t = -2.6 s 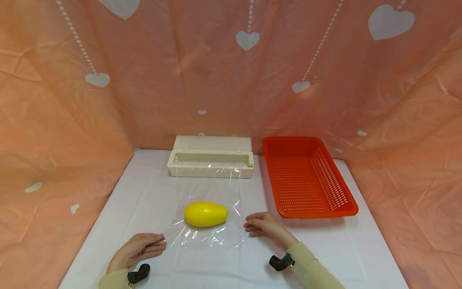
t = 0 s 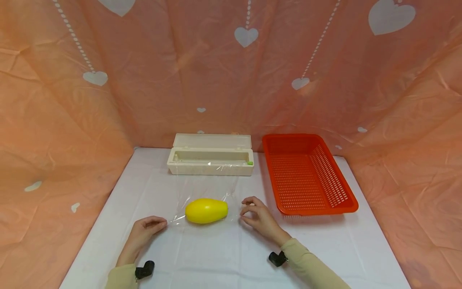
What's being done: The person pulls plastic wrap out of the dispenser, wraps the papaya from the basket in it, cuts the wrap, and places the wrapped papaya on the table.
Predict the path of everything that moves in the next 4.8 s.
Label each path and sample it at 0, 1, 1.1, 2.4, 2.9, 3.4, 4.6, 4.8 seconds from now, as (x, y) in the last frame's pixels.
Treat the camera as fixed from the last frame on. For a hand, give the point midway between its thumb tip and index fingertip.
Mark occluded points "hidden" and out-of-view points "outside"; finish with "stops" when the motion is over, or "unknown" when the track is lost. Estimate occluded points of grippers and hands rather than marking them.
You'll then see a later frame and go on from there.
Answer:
yellow papaya: (206, 211) (207, 211) (207, 210) (211, 202) stops
clear plastic wrap sheet: (207, 201) (208, 198) (208, 198) (210, 193) stops
left hand: (163, 223) (165, 215) (165, 211) (176, 194) (178, 192) (181, 194) (174, 194) (174, 193)
right hand: (238, 218) (233, 219) (233, 215) (234, 193) (236, 195) (236, 197) (239, 195) (240, 194)

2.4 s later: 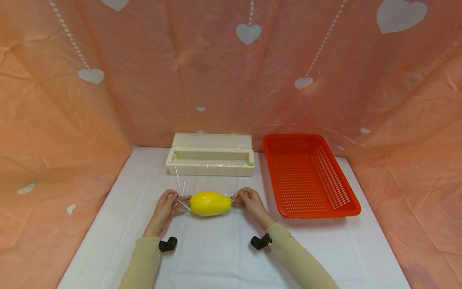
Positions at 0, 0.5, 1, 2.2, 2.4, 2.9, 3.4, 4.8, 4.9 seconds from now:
yellow papaya: (210, 204) (210, 201) (210, 199) (210, 198) (210, 201) (210, 202) (210, 200) (212, 189) (212, 187)
clear plastic wrap sheet: (209, 194) (209, 193) (210, 192) (209, 191) (209, 193) (209, 194) (209, 193) (211, 185) (211, 184)
left hand: (175, 195) (177, 193) (180, 195) (173, 195) (173, 194) (166, 193) (185, 196) (194, 187) (194, 185)
right hand: (234, 195) (236, 196) (236, 198) (239, 196) (240, 195) (234, 204) (223, 207) (223, 186) (222, 186)

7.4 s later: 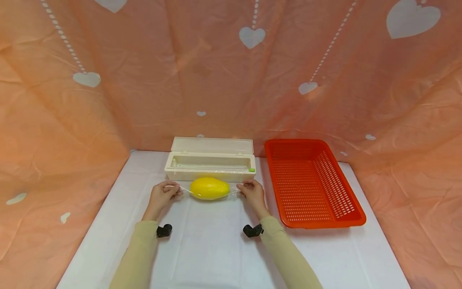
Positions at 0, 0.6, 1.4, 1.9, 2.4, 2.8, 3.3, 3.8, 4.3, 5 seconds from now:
left hand: (175, 186) (176, 185) (175, 188) (176, 185) (176, 185) (176, 186) (176, 184) (173, 185) (173, 185) (166, 179)
right hand: (237, 184) (234, 184) (235, 185) (235, 184) (234, 185) (235, 185) (233, 186) (238, 185) (239, 188) (246, 182)

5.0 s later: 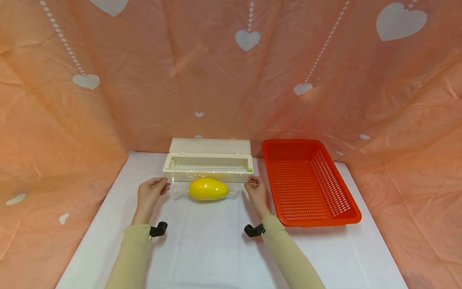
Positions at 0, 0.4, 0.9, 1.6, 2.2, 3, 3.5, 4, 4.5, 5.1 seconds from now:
green slide cutter: (249, 170) (249, 170) (249, 170) (249, 170) (250, 169) (248, 170) (246, 170) (234, 170) stops
left hand: (165, 179) (200, 160) (231, 160) (245, 165) (246, 168) (244, 168) (242, 168) (231, 168) stops
right hand: (244, 182) (247, 171) stops

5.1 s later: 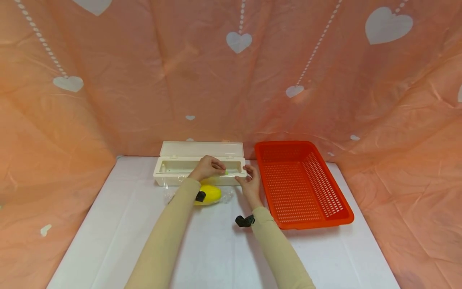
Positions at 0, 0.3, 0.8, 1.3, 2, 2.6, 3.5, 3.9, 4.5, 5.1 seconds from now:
green slide cutter: (227, 173) (225, 172) (206, 173) (186, 172) (166, 172) (161, 172) (157, 173) stops
left hand: (222, 171) (221, 171) (203, 171) (182, 171) (161, 172) (156, 171) (147, 174) (152, 178) (164, 182) (169, 179)
right hand: (238, 171) (238, 171) (238, 171) (238, 171) (238, 171) (238, 171) (237, 172) (240, 174) (243, 180) (232, 185)

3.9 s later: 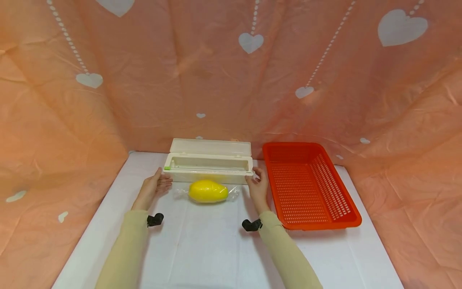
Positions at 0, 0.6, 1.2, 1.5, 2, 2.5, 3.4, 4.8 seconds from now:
yellow papaya: (209, 191) (209, 191) (209, 191) (209, 191) (209, 191) (208, 194) (208, 202) (208, 202)
clear plastic wrap sheet: (208, 189) (208, 189) (209, 188) (209, 189) (210, 190) (208, 194) (208, 202) (207, 203)
left hand: (163, 173) (173, 177) (179, 175) (179, 180) (179, 180) (173, 189) (185, 197) (190, 187)
right hand: (247, 172) (250, 178) (239, 183) (239, 187) (241, 184) (239, 191) (235, 189) (239, 195)

